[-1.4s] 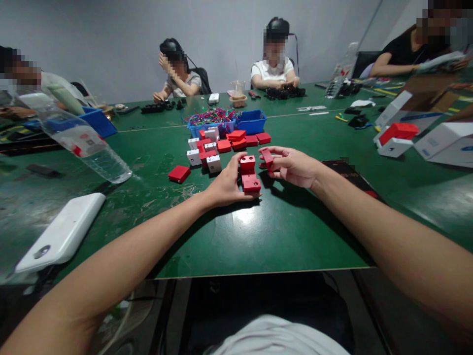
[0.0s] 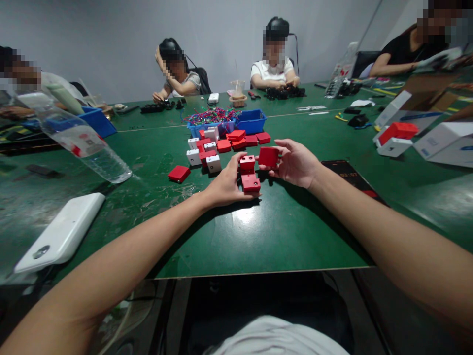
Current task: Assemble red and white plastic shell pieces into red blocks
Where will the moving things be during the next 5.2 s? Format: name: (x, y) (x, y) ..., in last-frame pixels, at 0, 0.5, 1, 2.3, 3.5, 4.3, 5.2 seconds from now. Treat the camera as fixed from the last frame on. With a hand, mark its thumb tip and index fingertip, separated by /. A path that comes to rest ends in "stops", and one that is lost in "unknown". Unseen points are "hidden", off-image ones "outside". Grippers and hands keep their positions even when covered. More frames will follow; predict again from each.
red plastic block: (268, 158) (280, 168) (279, 171) (265, 164) (269, 161) (267, 159) (260, 154)
right hand: (272, 144)/(267, 150) (272, 147)/(268, 157) (271, 146)/(267, 158) (259, 167)/(265, 159) (255, 164)/(261, 152) (261, 157)/(265, 152) (254, 163)/(256, 148)

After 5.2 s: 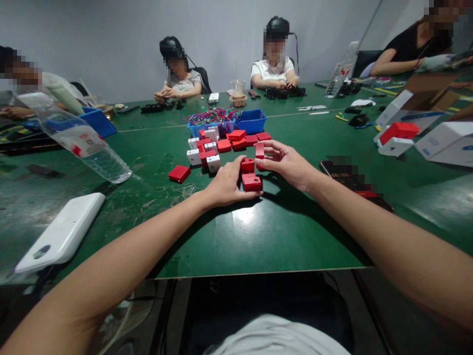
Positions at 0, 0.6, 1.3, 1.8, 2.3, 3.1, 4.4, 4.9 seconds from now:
red plastic block: (260, 154) (252, 163) stops
right hand: (255, 163)/(257, 147) (251, 177)/(243, 160) (252, 176)/(254, 162) (252, 177)/(253, 163) (253, 177)/(250, 164) (253, 177)/(249, 166) (252, 177)/(245, 163) (253, 177)/(243, 163)

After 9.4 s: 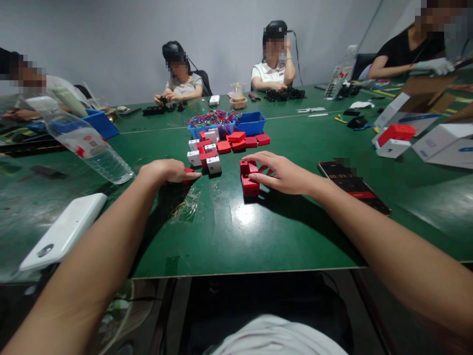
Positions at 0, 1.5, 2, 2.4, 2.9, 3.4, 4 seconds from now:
red plastic block: hidden (245, 168) (247, 169) (248, 169) (249, 167) (260, 147) (264, 156)
right hand: (251, 177)/(241, 163) (250, 179)/(242, 158) (250, 183)/(245, 161) (253, 183)/(245, 164) (252, 180)/(243, 160) (257, 159)/(255, 147) (265, 160)/(264, 153)

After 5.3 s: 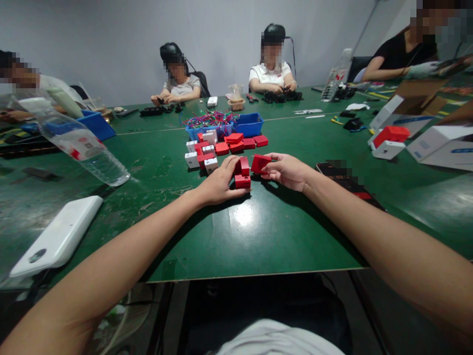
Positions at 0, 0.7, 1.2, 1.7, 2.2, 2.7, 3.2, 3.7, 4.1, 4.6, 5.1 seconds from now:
right hand: (262, 173)/(261, 159) (262, 172)/(262, 160) (262, 173)/(264, 160) (265, 162)/(266, 154) (261, 166)/(264, 152) (265, 163)/(262, 154) (256, 166)/(259, 158) (256, 166)/(259, 159) (263, 169)/(262, 155) (273, 170)/(264, 153) (275, 160)/(266, 152)

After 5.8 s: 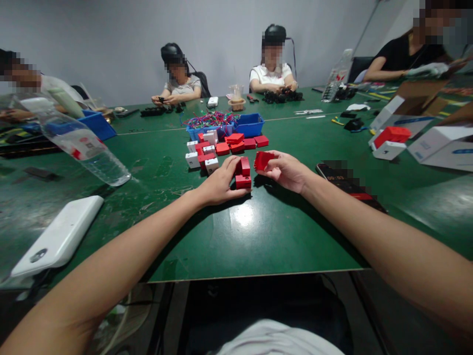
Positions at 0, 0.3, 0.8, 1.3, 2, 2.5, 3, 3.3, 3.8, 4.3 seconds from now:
right hand: (265, 171)/(263, 155) (262, 173)/(260, 158) (261, 173)/(254, 160) (259, 171)/(256, 160) (257, 168)/(258, 161) (255, 162)/(259, 158) (254, 169)/(261, 160) (257, 175)/(263, 158) (260, 179)/(255, 156) (268, 171)/(264, 150)

